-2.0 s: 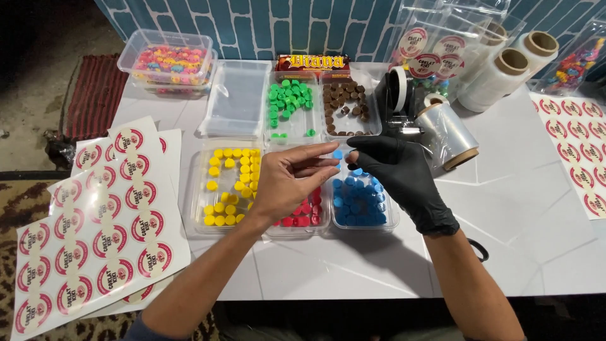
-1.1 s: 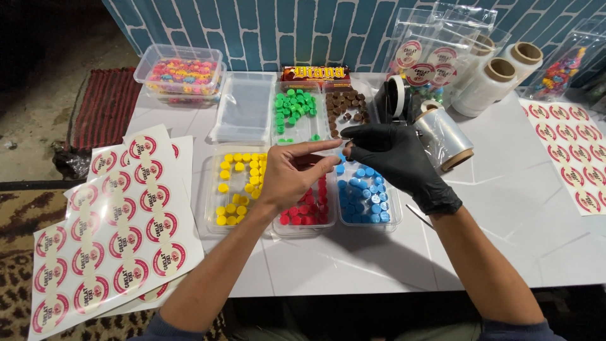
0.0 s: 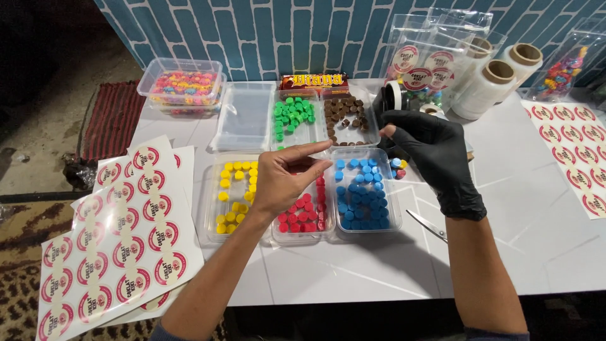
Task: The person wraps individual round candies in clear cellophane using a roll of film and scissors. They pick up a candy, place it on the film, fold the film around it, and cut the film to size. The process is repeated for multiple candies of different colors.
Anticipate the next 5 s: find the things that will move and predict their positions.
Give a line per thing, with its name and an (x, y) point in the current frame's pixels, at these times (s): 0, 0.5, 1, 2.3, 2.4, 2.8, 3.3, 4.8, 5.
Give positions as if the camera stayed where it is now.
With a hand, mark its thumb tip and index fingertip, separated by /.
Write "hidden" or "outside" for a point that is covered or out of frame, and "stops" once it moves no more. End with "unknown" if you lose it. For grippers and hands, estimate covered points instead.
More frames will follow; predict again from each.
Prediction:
round green candy: hidden hidden hidden hidden hidden hidden (359, 152) (345, 169) (345, 169)
small piece of clear cellophane: (329, 155) (331, 156) (324, 152) (283, 137) (283, 136) (297, 142) (342, 164) (340, 168) (341, 169)
left hand: (331, 163)/(328, 139) (331, 165)/(332, 143) (324, 160)/(322, 137) (293, 141)/(285, 118) (294, 140)/(286, 118) (301, 150)/(293, 127) (340, 174)/(338, 150) (340, 178)/(345, 152) (342, 178)/(348, 153)
right hand: (383, 132)/(386, 115) (396, 123)/(399, 112) (400, 121)/(400, 114) (278, 147)/(278, 134) (280, 148)/(278, 134) (290, 146)/(296, 143) (358, 159)/(359, 144) (343, 174)/(343, 159) (344, 175)/(344, 157)

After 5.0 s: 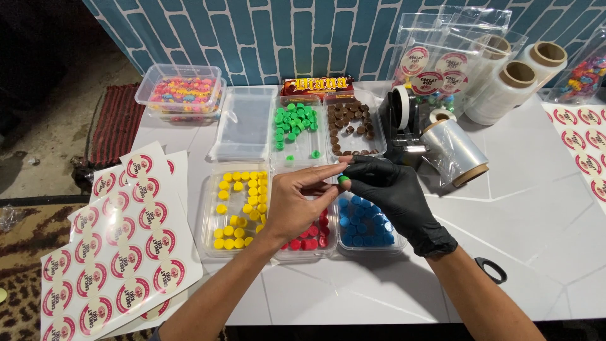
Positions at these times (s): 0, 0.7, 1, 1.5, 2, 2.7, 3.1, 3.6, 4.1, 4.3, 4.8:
left hand: (340, 188)/(345, 162) (342, 192)/(347, 167) (342, 193)/(349, 169) (343, 193)/(347, 161) (343, 192)/(347, 157) (350, 192)/(339, 155) (350, 192)/(342, 155) (346, 187)/(340, 156) stops
right hand: (341, 185)/(341, 166) (341, 185)/(346, 159) (340, 185)/(346, 159) (344, 183)/(347, 156) (346, 184)/(352, 161) (343, 188)/(351, 164) (347, 186)/(353, 162) (346, 187)/(350, 156) (342, 186)/(348, 165) stops

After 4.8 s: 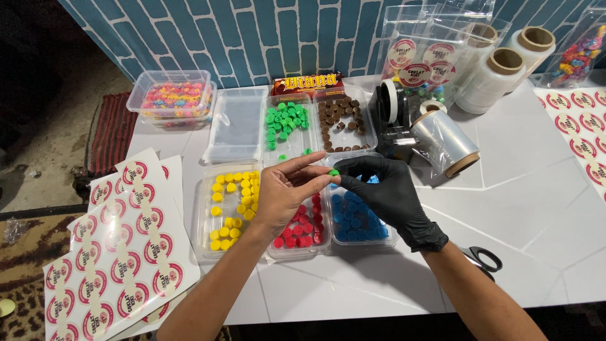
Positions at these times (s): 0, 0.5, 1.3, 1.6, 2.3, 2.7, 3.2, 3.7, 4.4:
round green candy: (334, 173) (337, 176) (335, 176) (332, 176) (329, 177) (326, 172) (325, 170) (328, 167) (321, 168)
small piece of clear cellophane: (334, 173) (336, 176) (335, 176) (332, 176) (330, 177) (326, 174) (325, 172) (325, 167) (321, 168)
left hand: (333, 180)/(324, 151) (326, 172)/(329, 155) (334, 183)/(328, 158) (334, 183)/(329, 160) (331, 184)/(324, 158) (330, 180)/(321, 154) (329, 177)/(319, 154) (320, 170)/(320, 153) (315, 168)/(317, 156)
right hand: (333, 177)/(335, 164) (336, 178)/(338, 166) (336, 175)/(337, 163) (332, 176)/(336, 161) (336, 168)/(336, 164) (335, 176)/(331, 171) (332, 177)/(326, 172) (339, 183)/(323, 173) (346, 186)/(322, 171)

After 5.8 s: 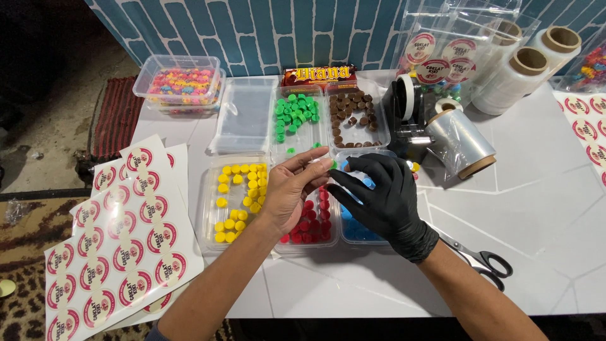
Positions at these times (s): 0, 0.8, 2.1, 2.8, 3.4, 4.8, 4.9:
round green candy: (333, 166) hidden (337, 169) (344, 178) (345, 172) (329, 158) (328, 155)
small piece of clear cellophane: (331, 165) (332, 167) (337, 169) (344, 178) (345, 172) (328, 156) (326, 153)
left hand: (328, 164)/(324, 148) (334, 167)/(325, 142) (347, 179)/(334, 149) (351, 188)/(340, 142) (348, 180)/(339, 142) (327, 158)/(323, 139) (327, 158)/(321, 137)
right hand: (336, 179)/(331, 170) (337, 171)/(335, 169) (342, 170)/(343, 162) (348, 182)/(350, 165) (350, 177)/(350, 161) (341, 181)/(347, 153) (334, 186)/(344, 151)

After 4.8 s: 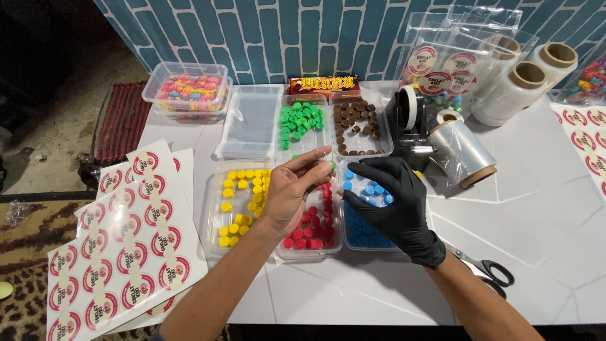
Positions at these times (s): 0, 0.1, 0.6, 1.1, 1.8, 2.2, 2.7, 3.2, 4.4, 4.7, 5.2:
round green candy: (332, 166) (331, 163) (338, 169) (335, 170) (339, 175) (346, 173) (342, 174) (342, 172) (347, 179) (350, 184) (349, 183)
small piece of clear cellophane: (331, 164) (330, 161) (336, 168) (335, 170) (334, 172) (342, 172) (339, 174) (341, 172) (347, 179) (351, 183) (349, 183)
left hand: (331, 166)/(327, 148) (331, 166)/(325, 145) (341, 172)/(334, 149) (334, 170)/(322, 148) (338, 172)/(333, 152) (339, 173)/(330, 153) (339, 176)/(324, 149) (338, 174)/(326, 142) (350, 190)/(339, 151) (353, 193)/(345, 151) (350, 189)/(345, 157)
right hand: (344, 188)/(351, 161) (338, 193)/(348, 160) (343, 177)/(341, 167) (340, 184)/(342, 177) (348, 184)/(343, 167) (347, 183)/(341, 175) (350, 178)/(339, 173) (354, 180)/(347, 173) (352, 179)/(362, 168) (347, 189)/(361, 146) (351, 186)/(354, 154)

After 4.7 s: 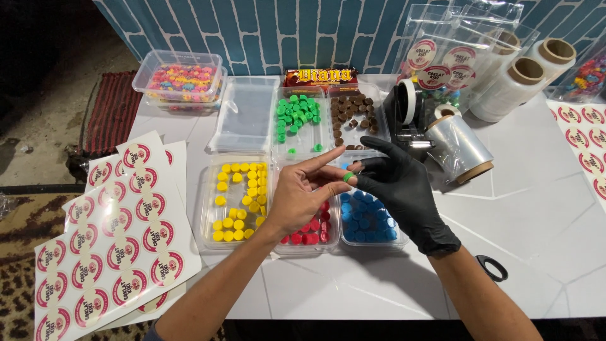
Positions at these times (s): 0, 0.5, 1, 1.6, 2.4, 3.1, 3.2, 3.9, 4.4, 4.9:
round green candy: (348, 177) (348, 176) (346, 177) (347, 187) (344, 181) (339, 177) (338, 175) (338, 175) (337, 170) (340, 165)
small piece of clear cellophane: (349, 176) (348, 176) (346, 177) (347, 187) (344, 180) (340, 177) (340, 175) (338, 175) (337, 170) (340, 165)
left hand: (352, 186)/(344, 143) (349, 182)/(344, 150) (344, 182)/(343, 160) (343, 189)/(349, 163) (342, 185)/(345, 164) (343, 181)/(340, 166) (343, 179)/(339, 165) (335, 174)/(339, 162) (334, 172)/(337, 158) (338, 170)/(337, 156)
right hand: (346, 182)/(361, 139) (349, 179)/(353, 146) (347, 185)/(348, 163) (352, 191)/(351, 172) (349, 181)/(350, 171) (350, 176)/(349, 172) (349, 176)/(348, 173) (345, 176)/(343, 166) stops

